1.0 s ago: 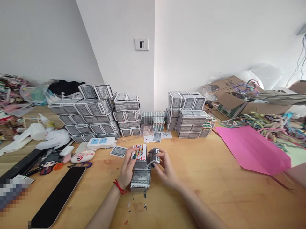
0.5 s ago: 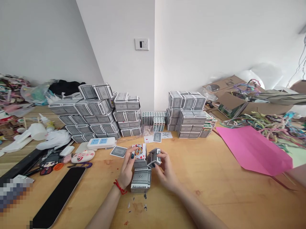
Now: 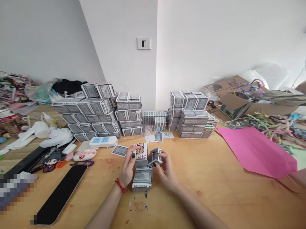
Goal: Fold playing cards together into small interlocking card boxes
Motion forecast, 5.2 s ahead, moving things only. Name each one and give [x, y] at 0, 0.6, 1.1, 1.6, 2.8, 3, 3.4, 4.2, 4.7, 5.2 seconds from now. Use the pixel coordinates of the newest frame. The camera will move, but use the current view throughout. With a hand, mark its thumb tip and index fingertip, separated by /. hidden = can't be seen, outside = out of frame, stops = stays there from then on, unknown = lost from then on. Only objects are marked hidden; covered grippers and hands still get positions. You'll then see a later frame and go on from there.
left hand: [134, 156]/[139, 149] [135, 156]/[140, 149] [134, 155]/[139, 148] [133, 154]/[138, 146] [141, 159]/[143, 152] [141, 158]/[143, 150] [140, 157]/[141, 147] [138, 158]/[141, 150] [134, 153]/[141, 147] [129, 149]/[138, 144]
right hand: [157, 165]/[158, 157] [156, 165]/[153, 156] [155, 162]/[156, 148] [153, 161]/[155, 148] [152, 161]/[153, 147] [152, 162]/[153, 148] [152, 165]/[153, 149] [147, 176]/[151, 153] [148, 171]/[152, 153] [154, 161]/[149, 160]

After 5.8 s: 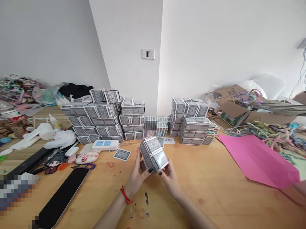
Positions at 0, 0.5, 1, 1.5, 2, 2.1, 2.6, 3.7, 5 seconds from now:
interlocking playing-card box assembly: [153, 156] [156, 162] [156, 163] [156, 163] [157, 162] [157, 162] [160, 167] [161, 176] [161, 176]
left hand: [149, 167]/[140, 149] [156, 176]/[144, 152] [154, 172]/[144, 151] [151, 170]/[144, 152] [151, 169]/[147, 153] [152, 170]/[148, 153] [158, 176]/[154, 156] [157, 179]/[154, 163] [156, 179]/[155, 162]
right hand: [161, 169]/[160, 164] [162, 167]/[156, 164] [162, 166]/[156, 165] [163, 166]/[156, 164] [163, 165]/[157, 163] [163, 165]/[157, 163] [165, 164]/[162, 160] [167, 167]/[163, 161] [170, 162]/[165, 158]

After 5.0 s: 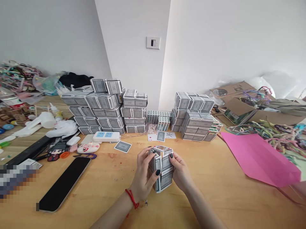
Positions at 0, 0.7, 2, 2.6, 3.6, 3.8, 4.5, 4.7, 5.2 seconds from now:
interlocking playing-card box assembly: [162, 169] [162, 169] [155, 157] [156, 156] [156, 156] [156, 157] [158, 164] stops
left hand: [156, 172]/[155, 155] [158, 171]/[158, 155] [153, 164]/[141, 143] [154, 165]/[143, 144] [157, 166]/[144, 144] [152, 161]/[145, 144] [152, 164]/[149, 151] [152, 165]/[149, 151] [158, 170]/[152, 153]
right hand: [171, 156]/[165, 152] [172, 156]/[166, 152] [163, 161]/[159, 157] [165, 159]/[160, 151] [166, 159]/[161, 149] [166, 159]/[163, 146] [166, 160]/[167, 145] stops

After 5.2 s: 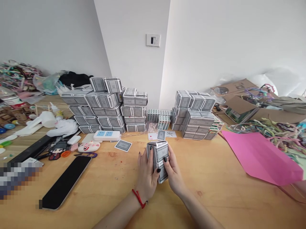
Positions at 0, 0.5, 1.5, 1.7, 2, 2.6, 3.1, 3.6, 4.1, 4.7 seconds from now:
interlocking playing-card box assembly: [158, 162] [153, 154] [157, 155] stops
left hand: [158, 169]/[152, 151] [152, 165]/[151, 151] [157, 171]/[156, 152] [160, 175]/[157, 152] [160, 175]/[158, 154] [161, 175]/[159, 156] [161, 173]/[159, 155] [160, 174]/[158, 156] [158, 171]/[160, 158] [157, 173]/[160, 162]
right hand: [166, 159]/[168, 145] [169, 160]/[165, 149] [169, 158]/[171, 159] [169, 158]/[172, 160] [169, 159]/[171, 160] [169, 158]/[171, 160] [169, 159]/[170, 158] [169, 157]/[170, 158] [170, 156]/[169, 155] [169, 155]/[169, 155]

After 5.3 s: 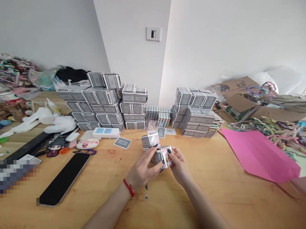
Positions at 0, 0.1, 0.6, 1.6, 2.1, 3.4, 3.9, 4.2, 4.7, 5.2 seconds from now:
left hand: [156, 169]/[164, 165] [156, 168]/[164, 164] [155, 168]/[163, 163] [154, 167]/[162, 166] [155, 167]/[164, 167] [157, 170]/[159, 160] [158, 169]/[160, 159] [158, 170]/[160, 160] [157, 169]/[158, 158] [157, 169]/[158, 157]
right hand: [170, 152]/[169, 151] [169, 152]/[169, 150] [167, 160]/[166, 150] [168, 153]/[166, 150] [168, 154]/[166, 151] [169, 152]/[166, 150] [169, 153]/[167, 150] [169, 152]/[167, 150] [167, 153]/[166, 151] [166, 153]/[166, 151]

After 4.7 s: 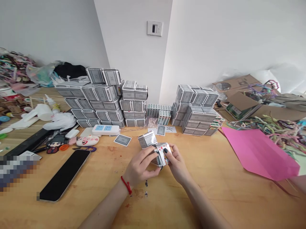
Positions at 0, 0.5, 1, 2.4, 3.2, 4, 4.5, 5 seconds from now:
interlocking playing-card box assembly: [155, 150] [155, 150] [156, 149] [158, 149] [151, 152] [147, 152] stops
left hand: [157, 166]/[158, 155] [157, 167]/[158, 154] [156, 167]/[161, 163] [159, 166]/[154, 145] [161, 175]/[154, 146] [137, 148]/[139, 136] [137, 142]/[142, 136] [138, 144]/[140, 136]
right hand: [167, 151]/[167, 149] [167, 151]/[166, 149] [167, 151]/[166, 148] [162, 156]/[161, 150] [158, 159]/[157, 155] [169, 149]/[165, 142] [157, 161]/[151, 154] [161, 156]/[154, 151]

